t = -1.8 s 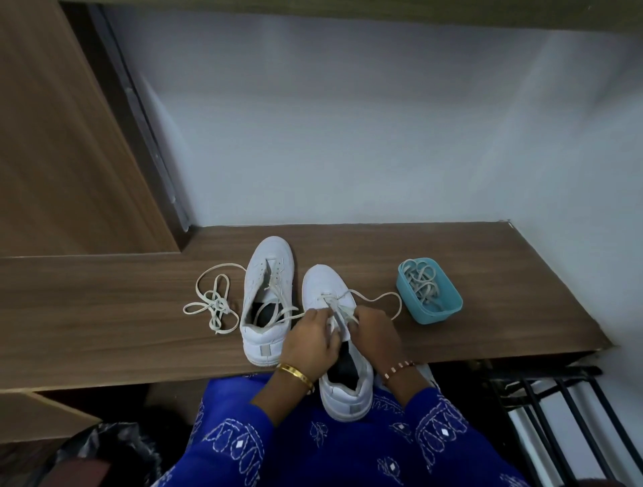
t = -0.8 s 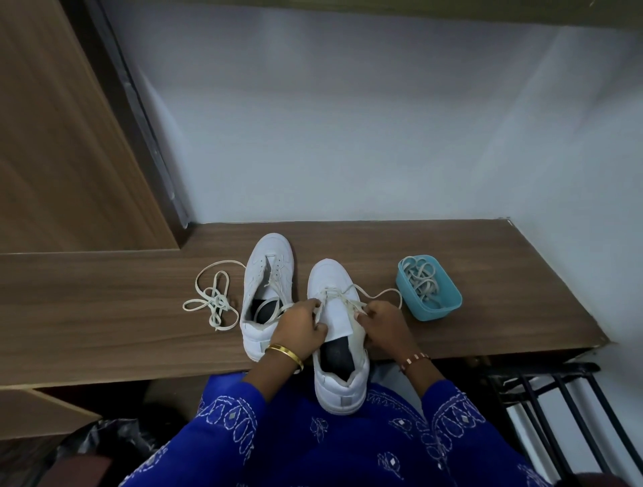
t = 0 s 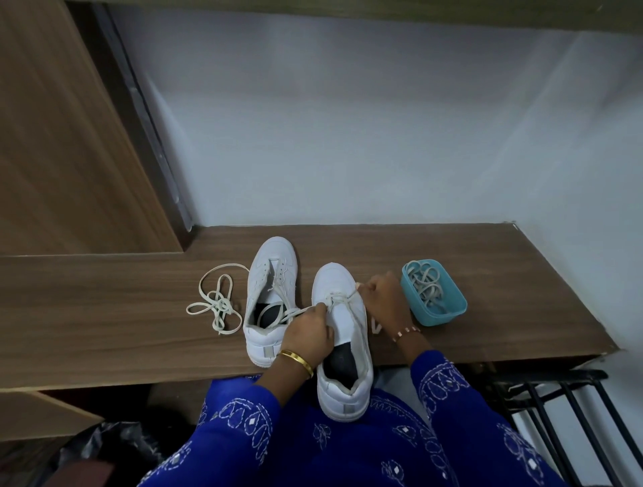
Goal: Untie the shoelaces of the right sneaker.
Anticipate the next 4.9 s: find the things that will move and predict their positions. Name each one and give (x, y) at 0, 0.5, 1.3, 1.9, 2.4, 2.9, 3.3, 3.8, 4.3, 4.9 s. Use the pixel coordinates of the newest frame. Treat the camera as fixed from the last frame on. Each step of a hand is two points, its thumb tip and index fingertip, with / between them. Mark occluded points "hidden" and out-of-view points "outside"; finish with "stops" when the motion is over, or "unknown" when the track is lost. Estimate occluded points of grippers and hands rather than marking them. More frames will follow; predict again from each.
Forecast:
off-white shoelace: (348, 298) (338, 298) (340, 296) (344, 298) (352, 294) (356, 292) (360, 293) (355, 298) (359, 280) (352, 298)
left hand: (325, 321)/(323, 311) (322, 325)/(322, 305) (329, 330)/(324, 310) (332, 333)/(328, 307) stops
right hand: (358, 283)/(370, 301) (343, 289)/(341, 287) (344, 283)/(341, 288) (358, 288)/(356, 295) (360, 271)/(370, 271) (375, 264)/(376, 269) (375, 286)/(382, 275) (364, 301)/(351, 293) (379, 260)/(372, 256) (363, 297)/(363, 304)

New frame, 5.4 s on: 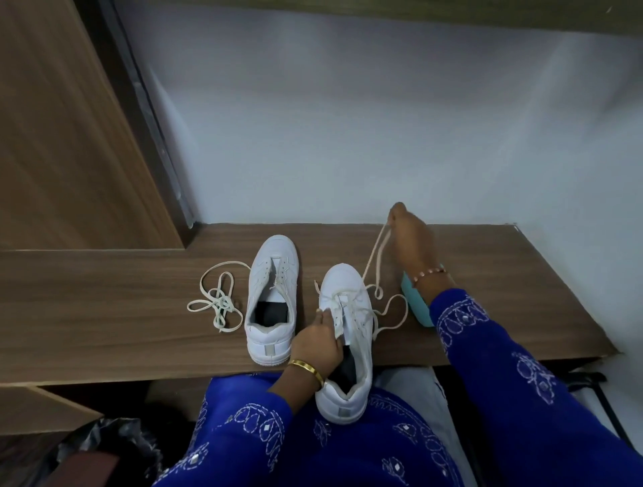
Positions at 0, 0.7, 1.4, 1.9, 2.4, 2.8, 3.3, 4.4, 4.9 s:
off-white shoelace: (376, 273) (353, 290) (360, 275) (356, 289) (369, 283) (352, 292) (347, 275) (351, 247) (356, 286)
left hand: (335, 332)/(326, 302) (335, 334)/(326, 306) (335, 332)/(325, 301) (335, 332)/(324, 302) (335, 333)/(324, 303) (332, 333)/(325, 303) (329, 328)/(328, 305) (338, 347)/(325, 307) (339, 343)/(326, 302)
right hand: (388, 248)/(386, 251) (361, 288)/(363, 295) (360, 252)/(362, 258) (362, 290)/(359, 297) (365, 246)/(358, 256) (348, 301)/(352, 302) (341, 296)/(343, 295) (356, 190)/(359, 199) (348, 302)/(356, 279)

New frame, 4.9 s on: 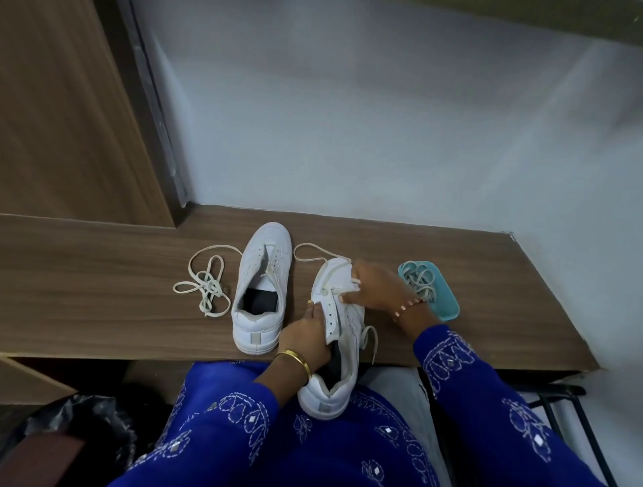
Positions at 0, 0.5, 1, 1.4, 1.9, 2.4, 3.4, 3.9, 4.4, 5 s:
off-white shoelace: (350, 281) (347, 281) (371, 225) (351, 262) (332, 271) (342, 259) (340, 281) (334, 282) (343, 277) (342, 277)
right hand: (340, 297)/(350, 274) (345, 280)/(360, 293) (403, 165)/(400, 174) (381, 247)/(384, 266) (327, 288)/(347, 287) (346, 254)/(351, 267) (336, 293)/(342, 285) (348, 277)/(345, 276) (362, 297)/(363, 288) (368, 272)/(365, 267)

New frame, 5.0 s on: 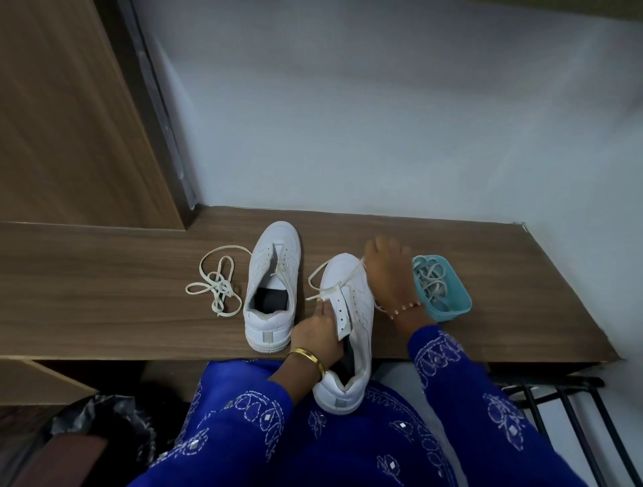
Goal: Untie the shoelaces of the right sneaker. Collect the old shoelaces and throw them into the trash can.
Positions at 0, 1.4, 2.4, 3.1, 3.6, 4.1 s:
white sneaker: (345, 332) (346, 334) (345, 330) (335, 295) stops
off-white shoelace: (352, 275) (369, 266) (373, 269) (373, 269) (373, 269) (384, 248)
left hand: (337, 333)/(324, 292) (338, 334)/(327, 293) (294, 305)/(277, 297) (300, 316)/(292, 312) (328, 267)/(328, 272) (354, 275)/(354, 265)
right hand: (377, 268)/(374, 264) (373, 264)/(371, 245) (315, 375)/(335, 367) (315, 326)/(330, 321) (366, 266)/(359, 264) (364, 289)/(379, 260)

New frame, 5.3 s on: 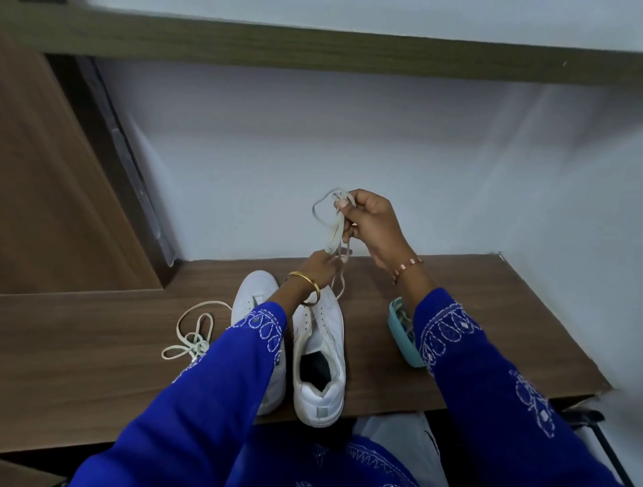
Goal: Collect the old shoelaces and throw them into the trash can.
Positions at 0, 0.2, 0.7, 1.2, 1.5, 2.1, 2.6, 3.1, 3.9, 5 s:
off-white shoelace: (338, 225) (344, 228) (326, 240) (164, 275) (131, 330) (172, 339) (181, 343) (173, 361) (130, 359) (167, 384)
off-white shoelace: (193, 341) (193, 341) (193, 341) (193, 341) (193, 341) (193, 341) (198, 354) (194, 362) (158, 354) (178, 393)
left hand: (344, 254)/(348, 250) (330, 253)/(340, 257) (307, 209)/(318, 214) (152, 239)/(155, 245) (133, 302)/(143, 296) (173, 344)/(184, 333) (171, 357)/(189, 343) (203, 368)/(189, 366) (126, 324)/(142, 321) (163, 374)/(157, 364)
right hand: (340, 203)/(336, 211) (354, 214)/(352, 224) (322, 259)/(322, 239) (209, 241)/(197, 246) (186, 302)/(181, 305) (212, 329)/(211, 329) (218, 327)/(212, 328) (219, 331)/(215, 331) (210, 338)/(212, 334) (204, 342)/(204, 352)

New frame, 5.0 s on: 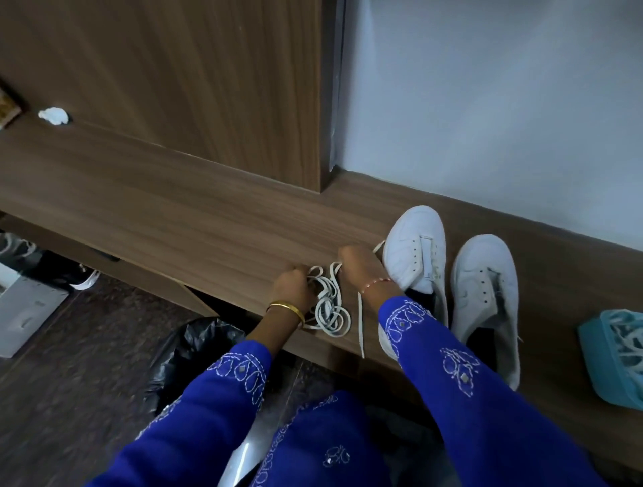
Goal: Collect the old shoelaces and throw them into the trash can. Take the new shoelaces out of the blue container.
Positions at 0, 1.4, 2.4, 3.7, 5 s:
white sneaker: (485, 311) (485, 311) (485, 311) (485, 311) (498, 340)
off-white shoelace: (330, 299) (173, 362) (171, 365) hidden hidden
off-white shoelace: (331, 307) (176, 365) (171, 365) hidden hidden
left hand: (314, 280)/(308, 267) (160, 358)/(166, 360) (136, 318)/(135, 313) (464, 271)/(456, 254) (448, 361)/(440, 336)
right hand: (358, 266)/(353, 274) (181, 354)/(168, 355) (149, 312)/(149, 310) (538, 249)/(525, 248) (469, 382)/(480, 373)

